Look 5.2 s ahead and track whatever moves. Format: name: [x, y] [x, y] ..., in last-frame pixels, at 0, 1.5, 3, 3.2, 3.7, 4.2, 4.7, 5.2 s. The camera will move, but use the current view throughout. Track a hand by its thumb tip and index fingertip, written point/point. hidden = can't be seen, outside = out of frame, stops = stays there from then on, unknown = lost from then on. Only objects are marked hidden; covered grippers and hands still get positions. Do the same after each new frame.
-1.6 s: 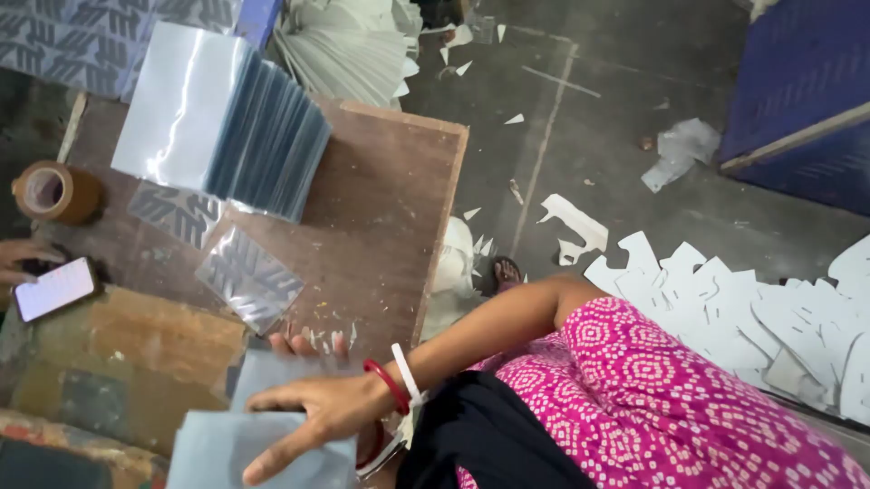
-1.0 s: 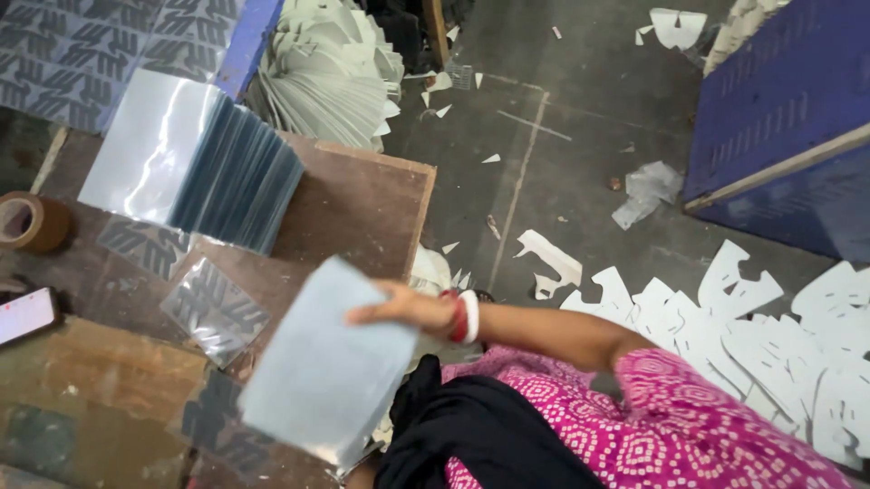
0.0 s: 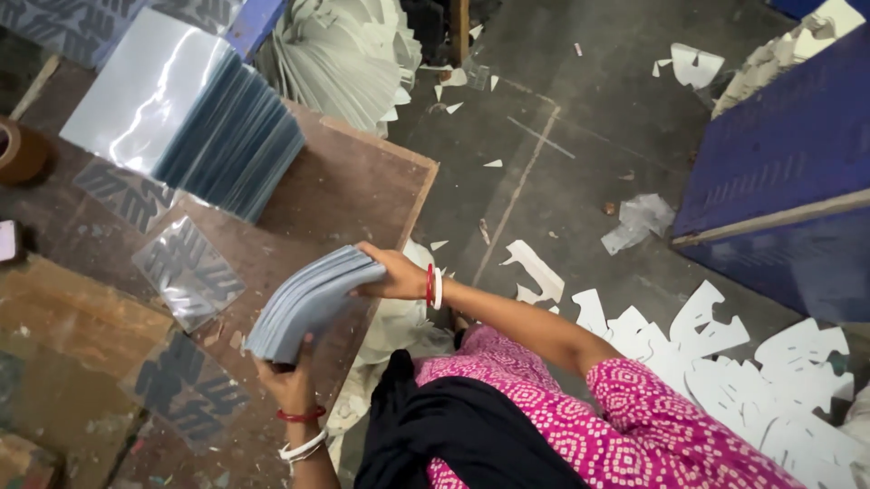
stack of translucent plastic sheets: [310, 296] [355, 328] [337, 313] [352, 288] [386, 333] [384, 331] [329, 307] [334, 278]
left hand: [310, 338]/[269, 326] [383, 321]/[355, 322] [265, 335]/[299, 267] [255, 384]/[293, 284] [365, 346]/[364, 329] [354, 346]/[372, 327] [350, 319]/[354, 299] [372, 318]/[350, 300]
right hand: [357, 299]/[349, 258] [389, 316]/[361, 296] [389, 306]/[358, 282] [389, 274]/[368, 259] [388, 317]/[379, 295] [378, 326]/[364, 281] [343, 309]/[316, 254] [356, 346]/[311, 304]

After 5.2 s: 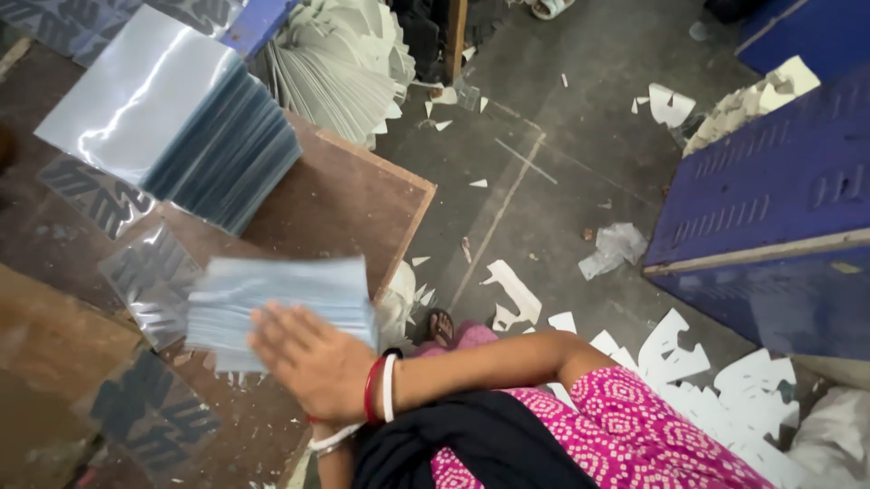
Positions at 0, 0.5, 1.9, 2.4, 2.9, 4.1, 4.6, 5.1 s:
stack of translucent plastic sheets: [279, 310] [313, 307] [288, 370] [284, 426] [292, 414] [247, 405] [226, 399] [238, 411]
left hand: [314, 356]/[291, 334] [307, 312]/[313, 298] [217, 411]/[254, 342] outside/[214, 483] [302, 443]/[273, 440] [247, 428]/[218, 451] [243, 420]/[216, 454] [252, 441]/[215, 459]
right hand: [294, 387]/[250, 339] [360, 313]/[388, 241] [315, 378]/[288, 358] [292, 384]/[276, 376] [319, 399]/[290, 376] [352, 424]/[315, 403] [343, 464]/[317, 480] [230, 388]/[170, 387]

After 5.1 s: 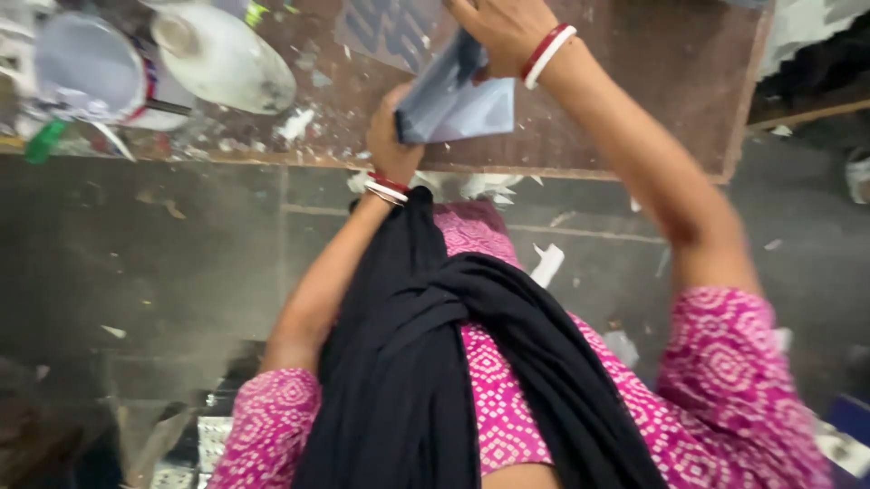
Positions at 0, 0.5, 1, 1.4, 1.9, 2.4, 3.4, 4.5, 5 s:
stack of translucent plastic sheets: [455, 98] [443, 120] [424, 124] [391, 104] [459, 86] [491, 78] [379, 128] stops
clear plastic sheet: hidden hidden hidden hidden hidden hidden hidden [471, 110] [504, 82]
left hand: [419, 122]/[406, 90] [424, 131]/[409, 98] [372, 129]/[363, 89] [386, 129]/[325, 96] [444, 100]/[420, 78] [485, 116]/[446, 71] [380, 143]/[351, 124] [361, 137]/[347, 129] [365, 134]/[349, 123]
right hand: [478, 81]/[472, 14] [498, 116]/[482, 78] [440, 164]/[416, 85] [430, 116]/[413, 73] [464, 132]/[473, 93] [489, 122]/[497, 96] [401, 149]/[409, 98] [493, 104]/[493, 89] [421, 135]/[413, 111]

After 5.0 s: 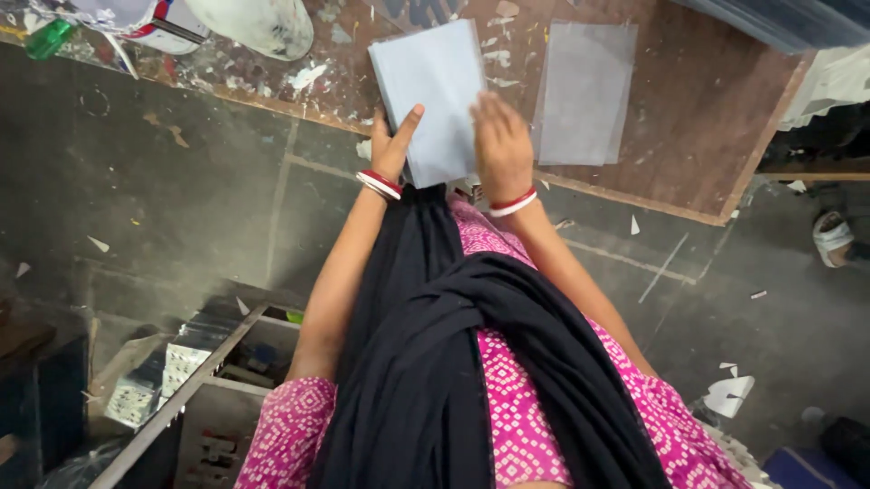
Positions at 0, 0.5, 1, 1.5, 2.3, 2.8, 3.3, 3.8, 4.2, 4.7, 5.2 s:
clear plastic sheet: hidden hidden hidden hidden hidden hidden hidden [499, 125] [590, 99] hidden hidden
left hand: [418, 109]/[400, 91] [424, 110]/[404, 92] [425, 111]/[400, 92] [426, 110]/[404, 90] [425, 109]/[401, 91] [427, 105]/[402, 90] [400, 100]/[401, 89] [407, 104]/[397, 89] stops
right hand: [481, 128]/[481, 101] [512, 126]/[528, 101] [606, 123]/[611, 100] [490, 130]/[486, 106] [513, 128]/[511, 102] [454, 133]/[486, 88] [601, 99]/[643, 60] [536, 123]/[538, 103] [484, 116]/[501, 90] [608, 107]/[628, 81] [557, 105]/[562, 92]

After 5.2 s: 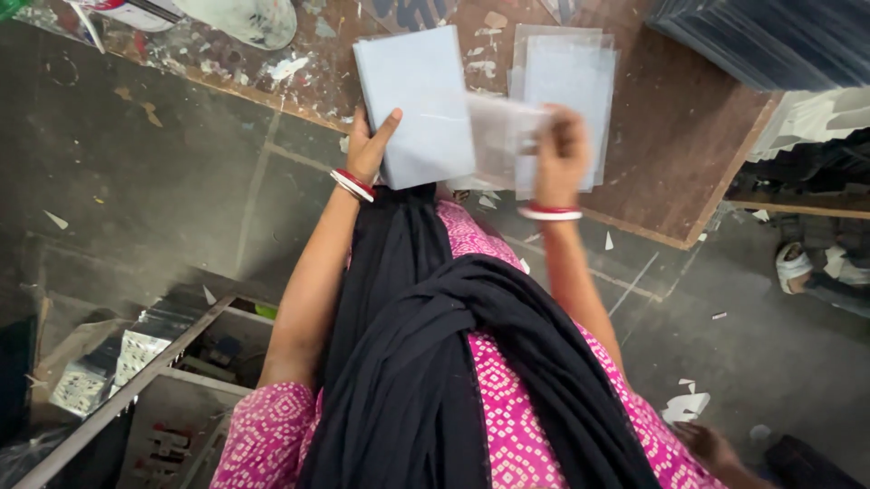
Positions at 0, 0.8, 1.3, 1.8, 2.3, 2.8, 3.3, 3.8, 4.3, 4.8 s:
clear plastic sheet: hidden hidden [477, 138] [568, 113] hidden hidden hidden hidden hidden hidden
left hand: [396, 112]/[384, 93] [405, 122]/[388, 96] [403, 119]/[393, 100] [409, 123]/[383, 91] [413, 124]/[389, 97] [415, 123]/[388, 98] [408, 124]/[387, 96] stops
right hand: [543, 124]/[548, 111] [592, 128]/[596, 112] [517, 128]/[514, 112] [479, 115]/[486, 107] [460, 126]/[469, 108] [462, 127]/[473, 104] [484, 119]/[487, 108] [564, 127]/[569, 113] [570, 119]/[592, 103] [595, 117]/[610, 100]

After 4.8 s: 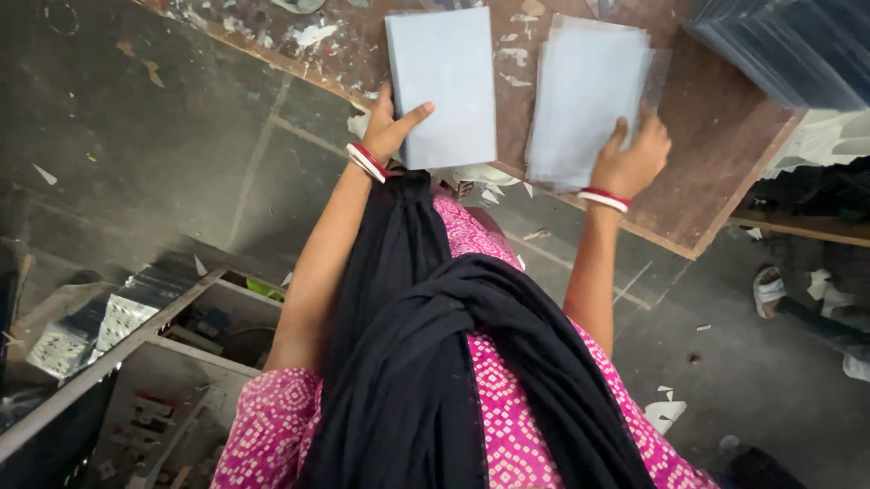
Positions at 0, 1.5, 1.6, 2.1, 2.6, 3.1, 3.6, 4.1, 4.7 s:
clear plastic sheet: hidden [590, 104] [588, 102] [589, 103] [594, 101] [720, 117] [605, 115] hidden hidden
right hand: [625, 122]/[643, 106] [588, 128]/[625, 119] [587, 128]/[625, 118] [590, 125]/[621, 116] [589, 125]/[611, 111] [745, 127]/[738, 146] [481, 116]/[492, 100] [522, 116]/[540, 113] [515, 120]/[533, 100]

